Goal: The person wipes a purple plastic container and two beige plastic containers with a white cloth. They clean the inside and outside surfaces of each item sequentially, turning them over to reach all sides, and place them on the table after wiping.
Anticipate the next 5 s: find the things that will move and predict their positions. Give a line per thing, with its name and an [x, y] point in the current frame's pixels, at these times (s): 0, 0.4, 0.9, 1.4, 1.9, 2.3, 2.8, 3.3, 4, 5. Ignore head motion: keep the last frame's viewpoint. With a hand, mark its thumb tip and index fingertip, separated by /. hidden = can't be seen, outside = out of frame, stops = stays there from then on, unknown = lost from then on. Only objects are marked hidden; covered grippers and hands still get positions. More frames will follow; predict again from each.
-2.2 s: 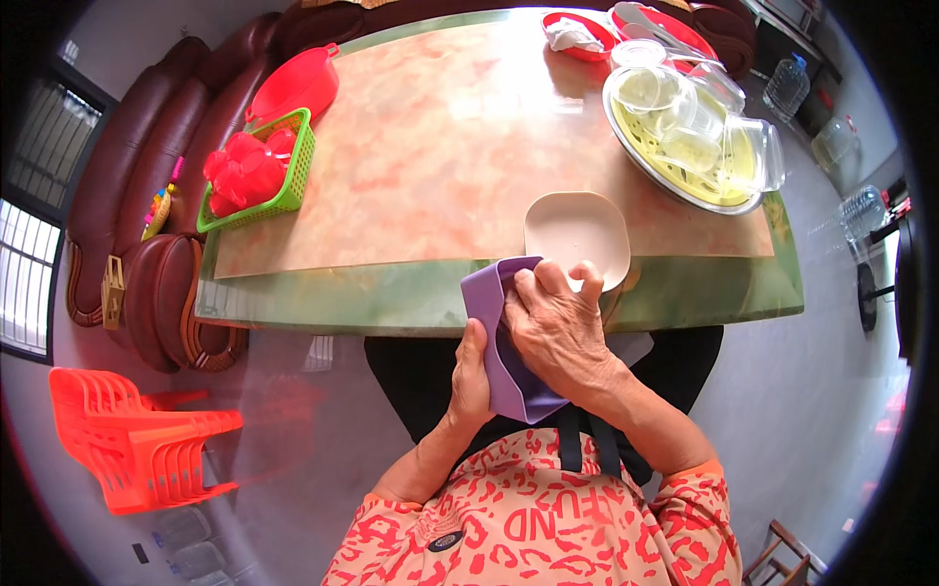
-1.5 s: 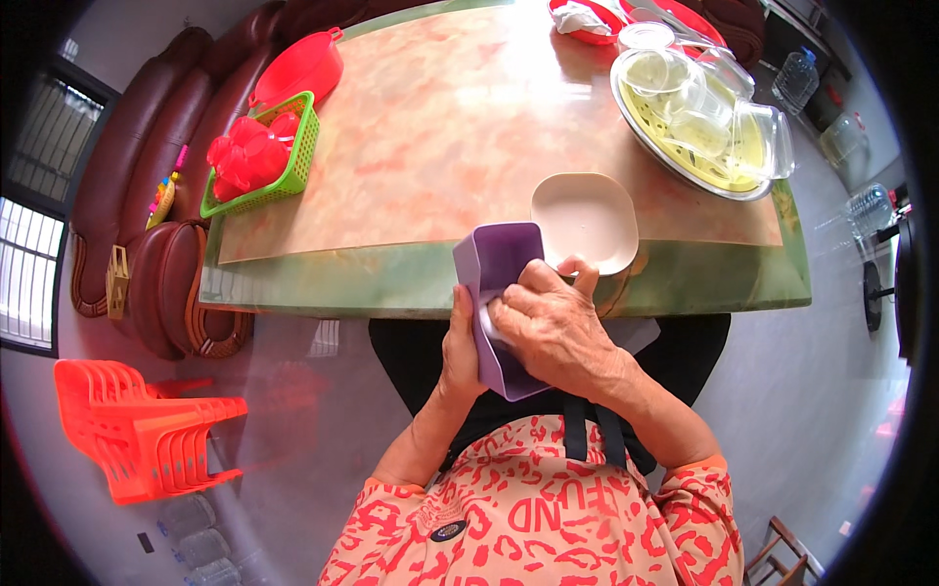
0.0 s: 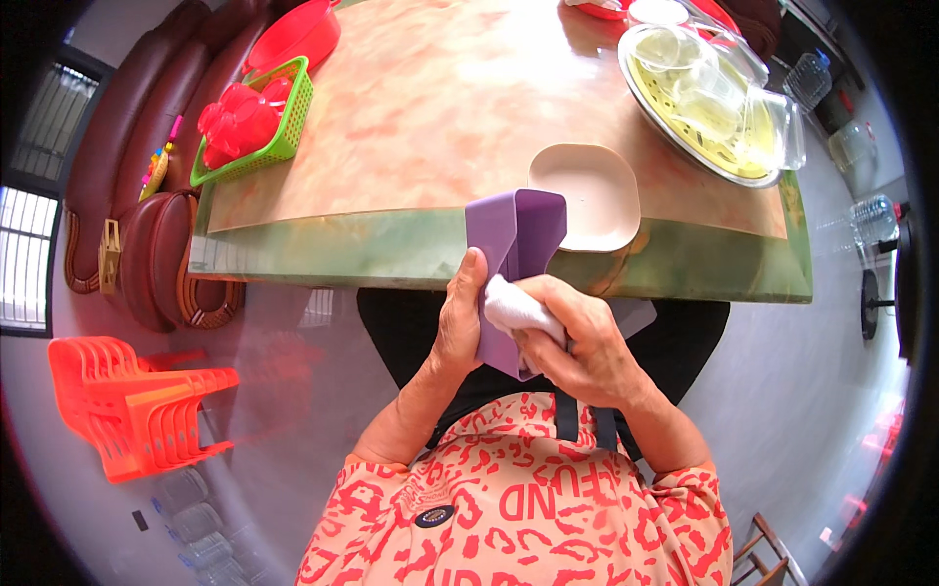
purple plastic container: [514, 278] [531, 285] [542, 301] [543, 310] [539, 300] [517, 284] [521, 283] [553, 321] [538, 348] [553, 319]
white cloth: [516, 309] [531, 312] [535, 286] [529, 283] [524, 272] [503, 359] [576, 264] [584, 274] [568, 312] [600, 258]
left hand: [464, 248]/[517, 250] [495, 259]/[523, 237] [522, 277]/[510, 226] [544, 297]/[516, 236] [497, 263]/[509, 228] [482, 248]/[499, 218] [522, 289]/[483, 230] [547, 370]/[526, 275] [531, 386]/[518, 290] [505, 286]/[530, 255]
right hand: [520, 339]/[512, 298] [529, 329]/[532, 285] [546, 315]/[545, 272] [546, 310]/[536, 272] [541, 300]/[531, 256] [524, 382]/[513, 353] [591, 269]/[595, 223] [580, 283]/[555, 242] [574, 346]/[548, 317] [588, 277]/[595, 227]

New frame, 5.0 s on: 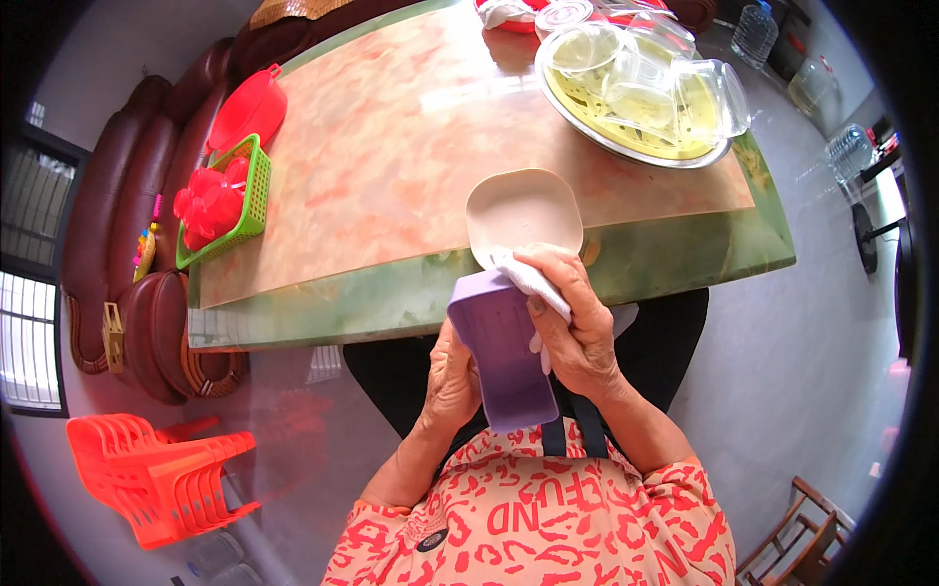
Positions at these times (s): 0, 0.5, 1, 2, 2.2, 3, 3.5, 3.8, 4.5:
purple plastic container: [505, 349] [460, 365] [491, 390] [437, 342] [448, 326] [449, 330] [417, 299] [414, 298] [443, 352]
white cloth: [534, 284] [489, 369] [458, 315] [450, 350] [473, 398] [446, 320] [449, 355] [436, 353] [451, 335]
left hand: [455, 326]/[483, 289] [435, 310]/[439, 272] [481, 339]/[479, 297] [422, 296]/[449, 283] [435, 291]/[455, 290] [438, 290]/[458, 275] [388, 305]/[434, 289] [394, 309]/[428, 283] [434, 300]/[460, 266]
right hand: [529, 304]/[521, 257] [505, 398]/[477, 371] [464, 340]/[435, 303] [484, 378]/[444, 357] [494, 431]/[465, 417] [481, 341]/[441, 324] [447, 379]/[432, 383] [441, 380]/[421, 375] [470, 335]/[434, 310]

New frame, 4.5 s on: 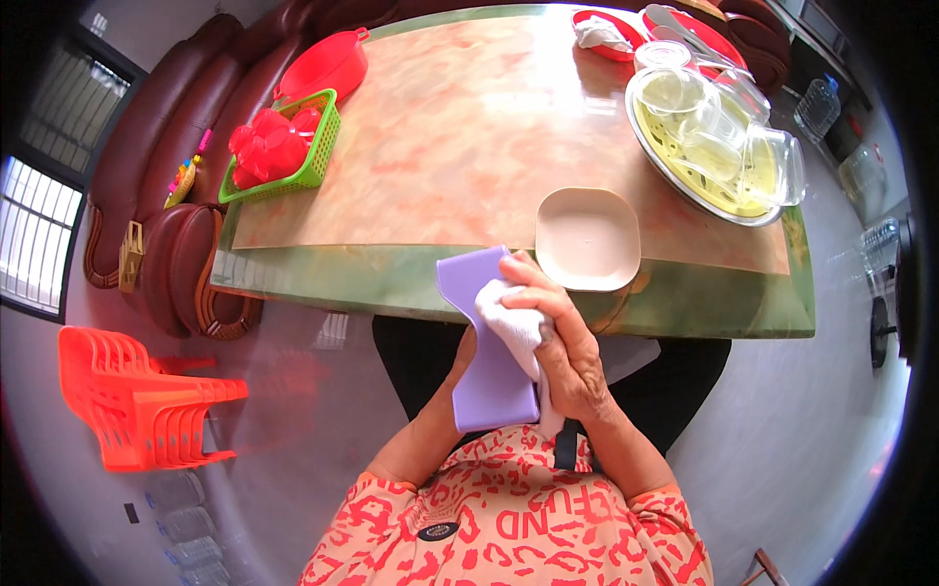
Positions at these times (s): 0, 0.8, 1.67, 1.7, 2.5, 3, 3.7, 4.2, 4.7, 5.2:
purple plastic container: [489, 343] [472, 363] [489, 366] [490, 369] [508, 345] [494, 304] [493, 334] [470, 301] [464, 306] [473, 324]
white cloth: [515, 325] [511, 323] [518, 332] [514, 337] [548, 312] [542, 285] [502, 312] [505, 344] [519, 346] [497, 327]
left hand: [494, 290]/[522, 264] [474, 291]/[488, 245] [523, 337]/[497, 258] [529, 342]/[497, 259] [537, 311]/[499, 248] [477, 337]/[512, 288] [436, 311]/[511, 281] [419, 282]/[487, 269] [411, 283]/[478, 257] [428, 289]/[492, 275]
right hand: [533, 329]/[505, 298] [520, 326]/[510, 275] [542, 369]/[508, 324] [541, 380]/[505, 339] [519, 383]/[549, 264] [498, 351]/[555, 237] [514, 357]/[501, 306] [519, 377]/[503, 341] [526, 379]/[511, 338] [514, 355]/[497, 319]

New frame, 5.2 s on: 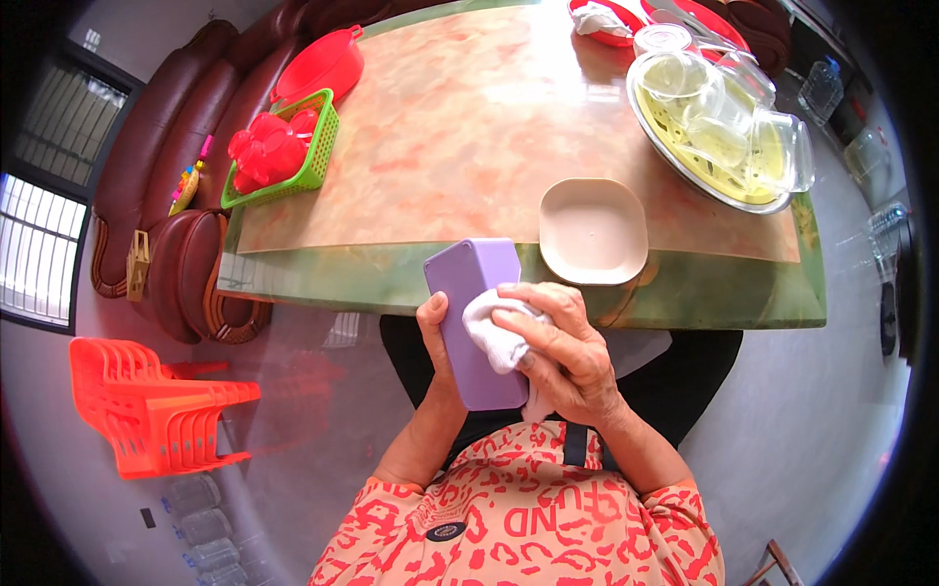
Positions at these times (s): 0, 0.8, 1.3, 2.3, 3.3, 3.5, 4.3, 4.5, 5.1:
purple plastic container: [477, 322] [489, 285] [462, 265] [449, 268] [461, 200] [464, 190] [459, 197] stops
white cloth: [499, 327] [508, 360] [503, 341] [515, 322] [620, 336] [632, 334] [632, 343] [635, 345] [666, 309]
beige square plastic dish: [593, 230] [593, 230] [593, 230] [593, 230] [593, 230] [593, 230] [599, 230] [597, 229] [599, 278]
left hand: [428, 289]/[494, 271] [425, 264]/[472, 241] [447, 285]/[457, 253] [450, 295]/[454, 263] [470, 234]/[478, 211] [485, 239]/[481, 195] [585, 293]/[593, 279] [577, 290]/[588, 276] [584, 359]/[594, 332]
right hand: [518, 355]/[498, 318] [526, 384]/[502, 363] [519, 364]/[498, 345] [517, 351]/[517, 303] [622, 338]/[619, 313] [636, 335]/[631, 312] [639, 343]/[635, 320] [639, 345]/[635, 325] [654, 297]/[659, 274]

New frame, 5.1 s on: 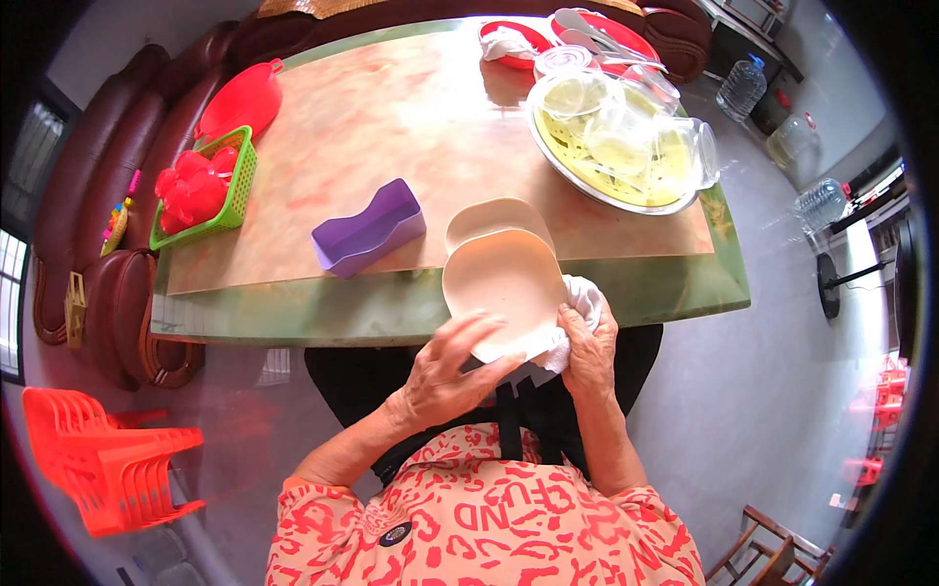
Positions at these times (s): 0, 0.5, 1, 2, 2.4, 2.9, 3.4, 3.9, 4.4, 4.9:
white cloth: [575, 314] [531, 334] [456, 315] [411, 350] [451, 295] [402, 311] [413, 369] [452, 286] [425, 293] [474, 319]
beige square plastic dish: [503, 293] [454, 329] [450, 338] [463, 346] [452, 345] [465, 337] [453, 336] [441, 334] [448, 340] [438, 328]
left hand: [499, 370]/[503, 343] [438, 353]/[439, 310] [424, 354]/[426, 315] [385, 334]/[425, 308] [399, 338]/[417, 304] [386, 330]/[415, 298] [375, 327]/[424, 310] [418, 333]/[403, 294] [422, 333]/[409, 297] [412, 329]/[399, 293]
right hand: [561, 304]/[565, 282] [515, 328]/[515, 310] [467, 346]/[467, 297] [432, 372]/[413, 353] [456, 311]/[462, 279] [418, 334]/[408, 313] [428, 381]/[418, 369] [465, 299]/[465, 271] [440, 318]/[432, 285] [476, 346]/[484, 309]

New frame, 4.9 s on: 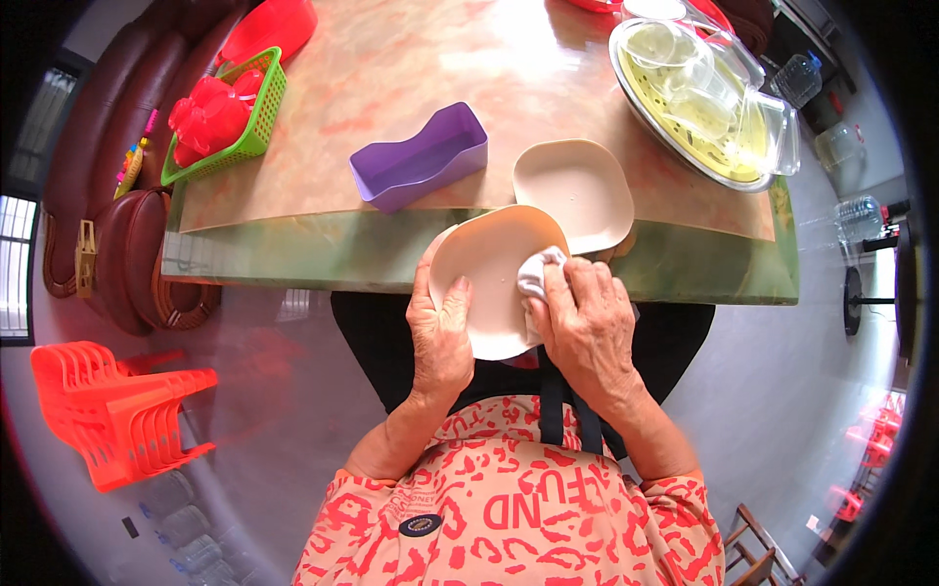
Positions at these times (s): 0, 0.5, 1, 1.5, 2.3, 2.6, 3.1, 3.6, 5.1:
white cloth: [538, 274] [545, 270] [540, 277] [500, 335] [492, 257] [439, 282] [487, 332] [443, 305] [457, 246]
beige square plastic dish: [499, 281] [497, 280] [509, 285] [504, 279] [485, 289] [490, 281] [473, 294] [485, 298] [466, 284]
left hand: [466, 279]/[454, 235] [464, 269]/[451, 227] [474, 274]/[467, 231] [464, 270]/[459, 230] [450, 282]/[438, 246] [408, 272]/[457, 251] [418, 269]/[442, 250] [419, 278]/[456, 266] [405, 263]/[434, 249]
right hand: [537, 305]/[552, 264] [563, 297]/[560, 260] [557, 287]/[559, 256] [512, 357]/[516, 325] [512, 291]/[502, 249] [451, 315]/[438, 274] [510, 353]/[497, 341] [456, 339]/[444, 310] [471, 274]/[471, 232]

